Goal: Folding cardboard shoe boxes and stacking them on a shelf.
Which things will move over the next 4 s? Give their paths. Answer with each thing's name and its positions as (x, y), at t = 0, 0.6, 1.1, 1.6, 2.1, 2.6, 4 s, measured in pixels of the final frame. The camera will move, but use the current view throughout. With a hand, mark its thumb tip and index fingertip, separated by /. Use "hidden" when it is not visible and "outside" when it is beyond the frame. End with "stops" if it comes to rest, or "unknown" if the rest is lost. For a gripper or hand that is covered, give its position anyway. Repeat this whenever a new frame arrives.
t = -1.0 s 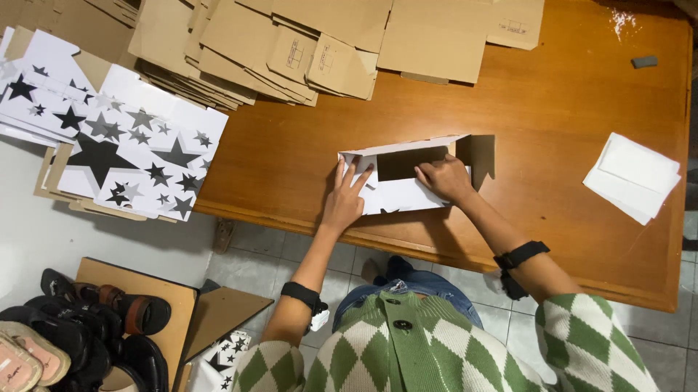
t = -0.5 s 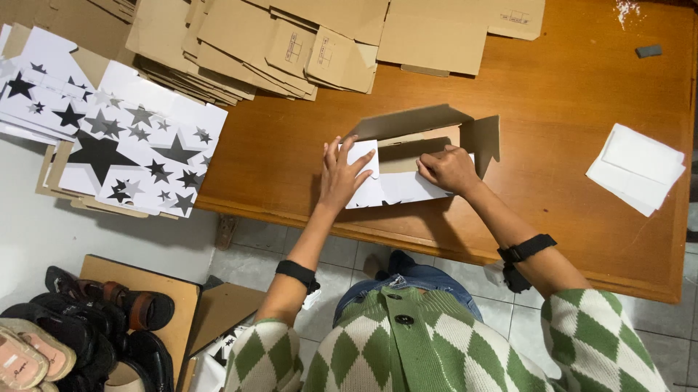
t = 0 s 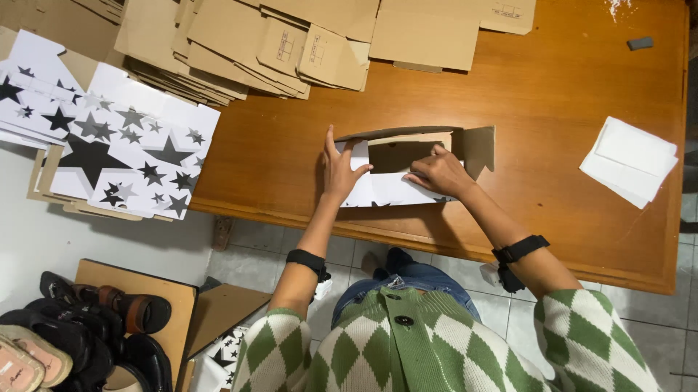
white star-patterned shoe box: (404, 170) (398, 167) (395, 174) (379, 174) (376, 180) stops
left hand: (373, 168)/(355, 146) (373, 172)/(375, 161) (388, 175)/(377, 178) (381, 172)/(370, 182) (378, 171)/(368, 144) (374, 169)/(366, 143) (340, 174)/(311, 146)
right hand: (406, 179)/(419, 174) (404, 178)/(416, 174) (413, 172)/(420, 170) (429, 177)/(431, 154) (418, 189)/(423, 145) (404, 177)/(423, 132) (420, 169)/(403, 148)

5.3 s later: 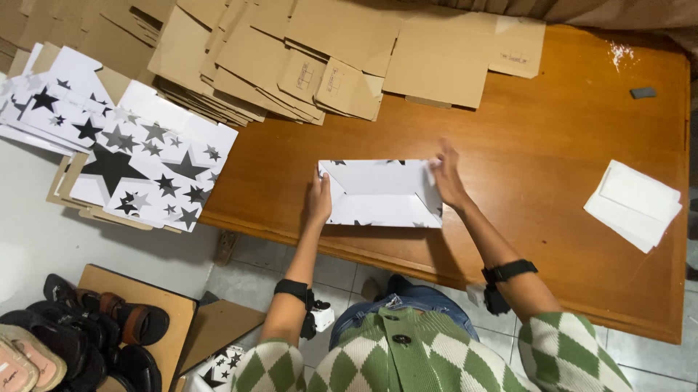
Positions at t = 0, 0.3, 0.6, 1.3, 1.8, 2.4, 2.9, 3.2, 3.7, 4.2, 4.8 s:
white star-patterned shoe box: (381, 194) (383, 194) (382, 193) (386, 174) (385, 153) (382, 171) (379, 161) (379, 164) (388, 175) (390, 172) (391, 169)
left hand: (327, 174)/(313, 163) (345, 183)/(327, 164) (346, 184)/(322, 165) (343, 197)/(321, 161) (340, 194)/(336, 181) (330, 190)/(329, 178) (330, 187)/(328, 184) (303, 172)/(307, 162) (362, 204)/(343, 171) (364, 205)/(347, 174) (380, 208)/(386, 170)
right hand: (430, 160)/(441, 138) (431, 172)/(443, 156) (426, 176)/(444, 156) (427, 196)/(444, 159) (436, 196)/(432, 176) (434, 184)/(465, 150) (413, 191)/(416, 168) (411, 195)/(419, 172) (415, 203)/(424, 186) (421, 204)/(426, 187) (411, 208)/(402, 194)

